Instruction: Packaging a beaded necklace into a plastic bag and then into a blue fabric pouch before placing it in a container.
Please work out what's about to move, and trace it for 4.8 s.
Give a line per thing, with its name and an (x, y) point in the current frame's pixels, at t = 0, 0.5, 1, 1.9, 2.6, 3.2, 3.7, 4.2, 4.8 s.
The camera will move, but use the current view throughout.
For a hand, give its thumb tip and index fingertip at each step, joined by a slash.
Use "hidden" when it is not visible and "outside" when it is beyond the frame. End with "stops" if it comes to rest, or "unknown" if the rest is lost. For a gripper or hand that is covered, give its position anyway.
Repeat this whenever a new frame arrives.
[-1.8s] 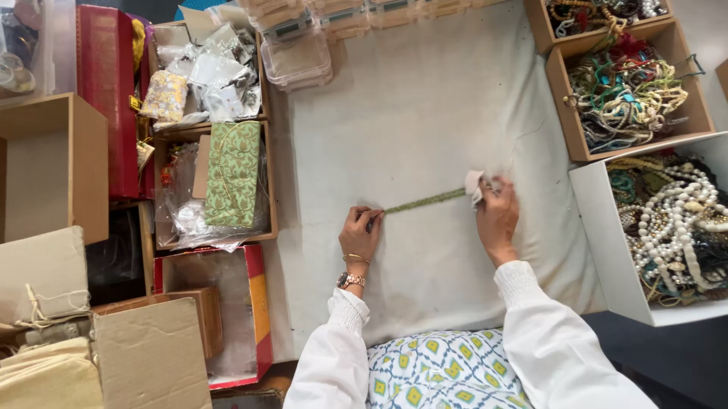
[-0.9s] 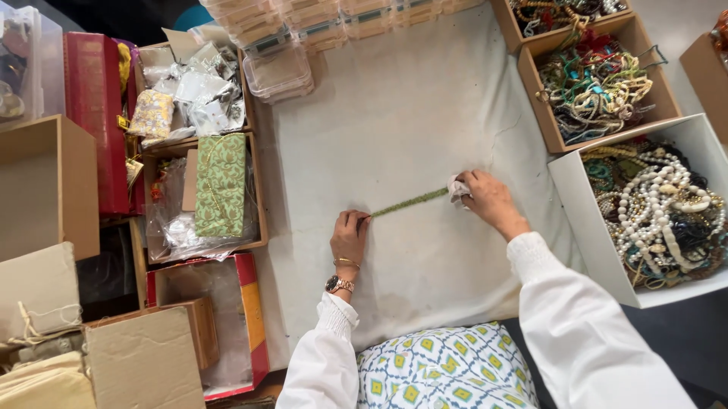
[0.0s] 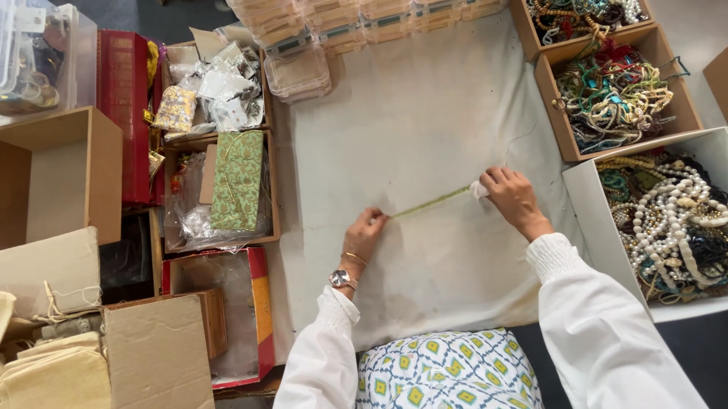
green beaded necklace: (433, 201) (438, 200) (455, 190) (428, 201) (440, 212) (440, 211) (450, 209) (439, 208) (450, 207)
pale pink cloth: (479, 190) (395, 218) (416, 204) (442, 197) (506, 209) (530, 207) (409, 214) (496, 194) (427, 206)
right hand: (483, 192)/(483, 178) (403, 228)/(392, 212) (428, 209)/(421, 191) (446, 210)/(436, 193) (488, 167)/(499, 161) (468, 200)/(478, 176) (408, 223)/(406, 213) (504, 212)/(489, 193) (426, 226)/(412, 215)

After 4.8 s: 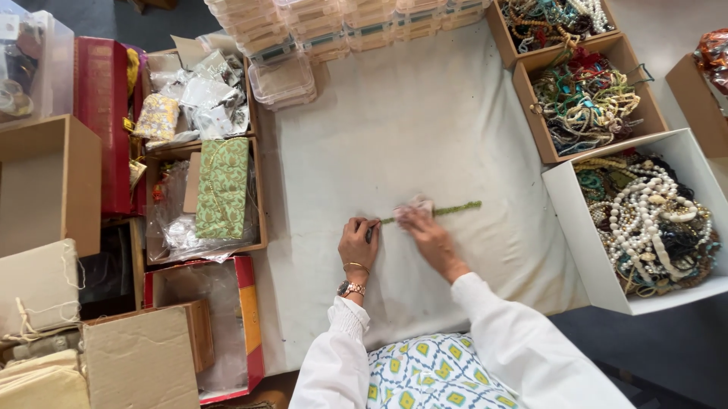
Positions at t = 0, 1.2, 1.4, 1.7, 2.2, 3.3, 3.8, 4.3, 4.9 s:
green beaded necklace: (438, 211) (428, 217) (427, 217) (426, 215) (419, 210) (426, 201) (426, 201) (427, 201) (422, 187)
pale pink cloth: (415, 211) (471, 197) (474, 197) (477, 199) (470, 184) (520, 182) (524, 186) (542, 205) (542, 205)
left hand: (378, 224)/(375, 223) (379, 225)/(375, 224) (379, 225)/(375, 218) (378, 227)/(377, 224) (374, 223)/(374, 216) (375, 218)/(371, 216) (374, 218)/(370, 216) (373, 219)/(370, 217) (370, 179)/(369, 177)
right hand: (415, 231)/(401, 220) (484, 216)/(477, 211) (477, 220)/(470, 205) (473, 217)/(473, 201) (463, 203)/(463, 183) (508, 213)/(518, 186) (517, 214)/(514, 209) (482, 192)/(477, 183) (472, 197)/(473, 193)

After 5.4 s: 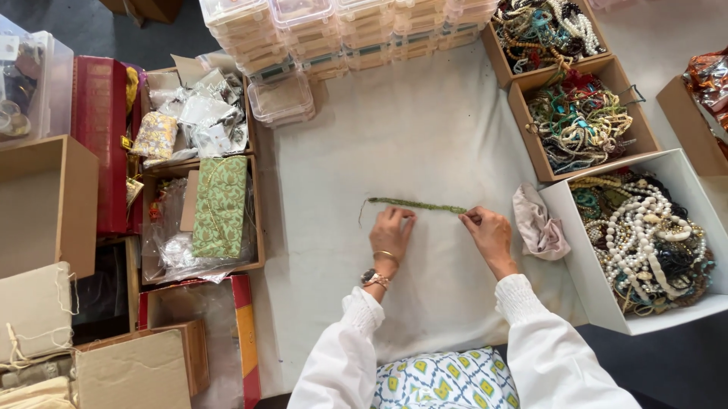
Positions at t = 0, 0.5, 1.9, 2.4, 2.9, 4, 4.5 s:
left hand: (414, 218)/(411, 216) (448, 231)/(445, 229) (453, 234)/(451, 221) (446, 229)/(444, 219) (443, 230)/(442, 223) (432, 227)/(431, 221) (432, 226)/(435, 218)
right hand: (462, 217)/(467, 216) (469, 221)/(464, 217) (463, 219)/(464, 212) (453, 225)/(456, 220) (455, 223)/(454, 217) (440, 222)/(446, 218) (447, 222)/(443, 210)

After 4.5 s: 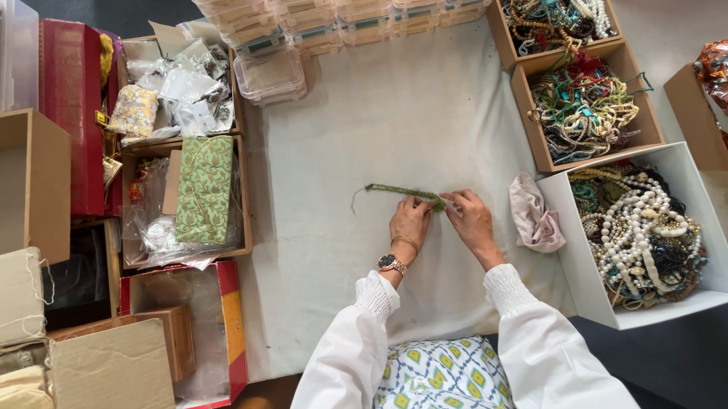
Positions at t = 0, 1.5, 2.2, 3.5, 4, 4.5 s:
left hand: (430, 211)/(433, 204) (371, 215)/(352, 201) stops
right hand: (446, 208)/(443, 196) (437, 206)/(431, 195) (438, 202)/(425, 198) (423, 200)/(415, 194) (414, 204)/(411, 196) (412, 205)/(407, 197)

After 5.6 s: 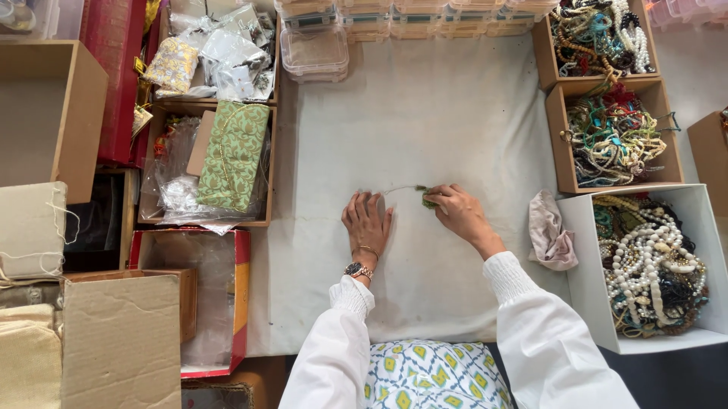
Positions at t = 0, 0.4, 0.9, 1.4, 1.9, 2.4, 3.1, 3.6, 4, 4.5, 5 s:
pale pink cloth: (552, 233) (552, 233) (552, 233) (552, 233) (552, 233) (552, 233) (552, 233) (552, 233) (552, 233) (536, 236) (349, 256)
left hand: (390, 209)/(376, 194) (390, 209)/(375, 194) (390, 209)/(376, 193) (390, 208)/(375, 193) (390, 207)/(376, 191) (390, 209)/(376, 193) (391, 209)/(379, 194) (385, 239)/(376, 211) (360, 312)/(362, 288) (368, 296)/(362, 278) (347, 259)/(334, 237)
right hand: (436, 206)/(426, 197) (426, 200)/(426, 193) (433, 200)/(425, 195) (429, 197)/(426, 191) (430, 188)/(435, 178) (433, 199)/(435, 194) (450, 231)/(451, 222) (441, 244)/(445, 225) (446, 243)/(452, 225) (512, 247)/(512, 237) (413, 276)/(411, 261)

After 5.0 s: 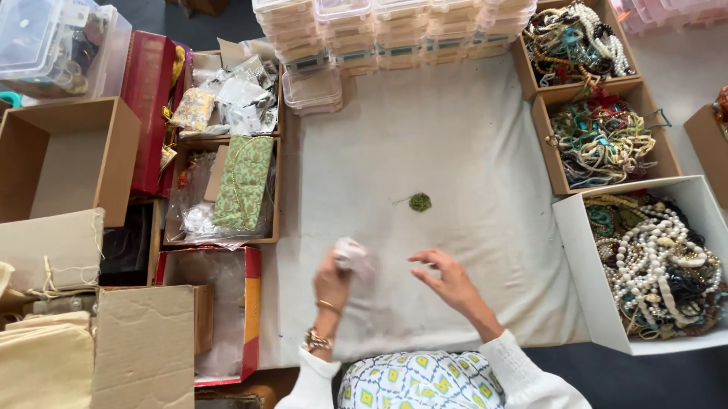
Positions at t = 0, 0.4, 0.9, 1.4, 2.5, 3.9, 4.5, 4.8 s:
pale pink cloth: (356, 264) (292, 246) (288, 261) stops
small clear plastic bag: hidden hidden hidden hidden (353, 263) (392, 229) stops
left hand: (352, 265)/(339, 245) (295, 296)/(273, 282) (211, 321)/(204, 312) (218, 275)/(205, 271) (355, 252)/(339, 252) (399, 246)/(381, 208) (400, 246)/(386, 211) (408, 249)/(387, 210)
right hand: (412, 274)/(410, 261) (441, 296)/(433, 260) (432, 269)/(434, 249) (433, 270)/(438, 252) (416, 264)/(422, 250) (402, 225)/(405, 221) (405, 225)/(398, 226) (401, 230)/(402, 225)

